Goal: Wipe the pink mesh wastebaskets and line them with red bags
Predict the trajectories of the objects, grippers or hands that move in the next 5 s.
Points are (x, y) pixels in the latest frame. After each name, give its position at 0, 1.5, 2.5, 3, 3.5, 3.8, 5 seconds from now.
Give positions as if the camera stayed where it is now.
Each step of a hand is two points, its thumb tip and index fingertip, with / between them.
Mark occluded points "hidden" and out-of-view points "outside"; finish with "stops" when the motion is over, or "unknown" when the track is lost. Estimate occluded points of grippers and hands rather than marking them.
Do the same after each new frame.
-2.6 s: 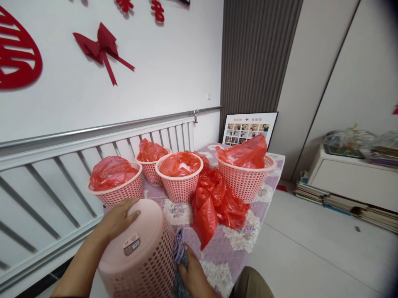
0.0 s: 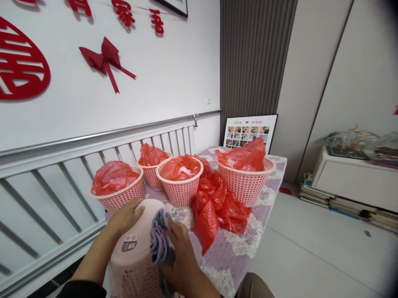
pink mesh wastebasket with label: (141, 252) (143, 255) (144, 262) (142, 261) (144, 262) (141, 263) (145, 264)
purple-grey cleaning cloth: (161, 243) (173, 240) (182, 264) (163, 253) (184, 263) (157, 262) outside
right hand: (159, 259)/(158, 227) (169, 249)/(170, 225) (181, 268)/(178, 250) (161, 270)/(168, 239) (182, 274)/(181, 254) (154, 282)/(157, 251) outside

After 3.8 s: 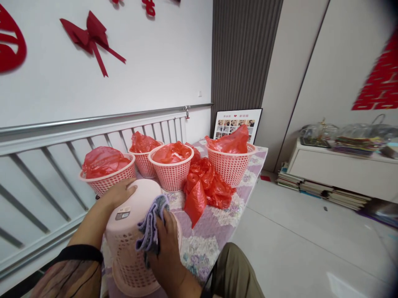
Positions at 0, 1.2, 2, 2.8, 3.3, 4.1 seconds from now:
pink mesh wastebasket with label: (137, 233) (140, 233) (141, 227) (139, 225) (137, 228) (146, 235)
purple-grey cleaning cloth: (152, 227) (164, 268) (180, 228) (178, 220) (166, 216) (185, 217)
left hand: (136, 186)/(137, 179) (136, 186)/(137, 180) (137, 186)/(136, 180) (137, 186)/(137, 181) (146, 192)/(147, 185) (134, 182)/(128, 173)
right hand: (149, 244)/(152, 217) (169, 278)/(163, 266) (179, 233)/(174, 223) (176, 227)/(172, 214) (164, 229)/(166, 202) (183, 222)/(178, 217)

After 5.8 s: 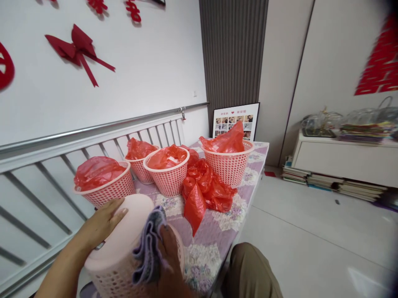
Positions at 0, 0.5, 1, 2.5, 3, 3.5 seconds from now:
pink mesh wastebasket with label: (126, 252) (130, 251) (129, 251) (126, 253) (136, 251) (135, 250)
purple-grey cleaning cloth: (149, 247) (178, 240) (156, 255) (142, 232) (140, 189) (170, 218)
right hand: (146, 265)/(151, 232) (173, 250)/(171, 234) (158, 268)/(155, 245) (142, 253)/(139, 223) (136, 190)/(138, 190) (169, 221)/(166, 224)

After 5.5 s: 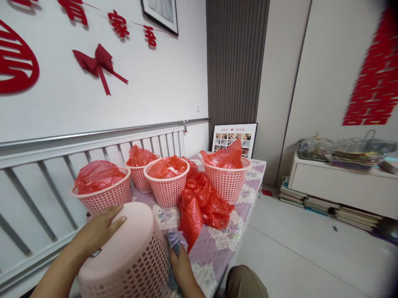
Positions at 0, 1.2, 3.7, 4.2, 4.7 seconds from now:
pink mesh wastebasket with label: (126, 257) (127, 259) (122, 269) stops
purple-grey cleaning cloth: (175, 248) hidden (145, 274) (165, 258) hidden

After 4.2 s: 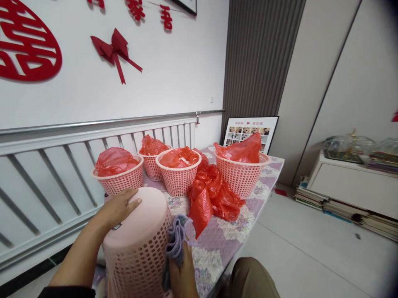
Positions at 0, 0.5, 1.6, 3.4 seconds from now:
purple-grey cleaning cloth: (177, 240) hidden (136, 293) hidden

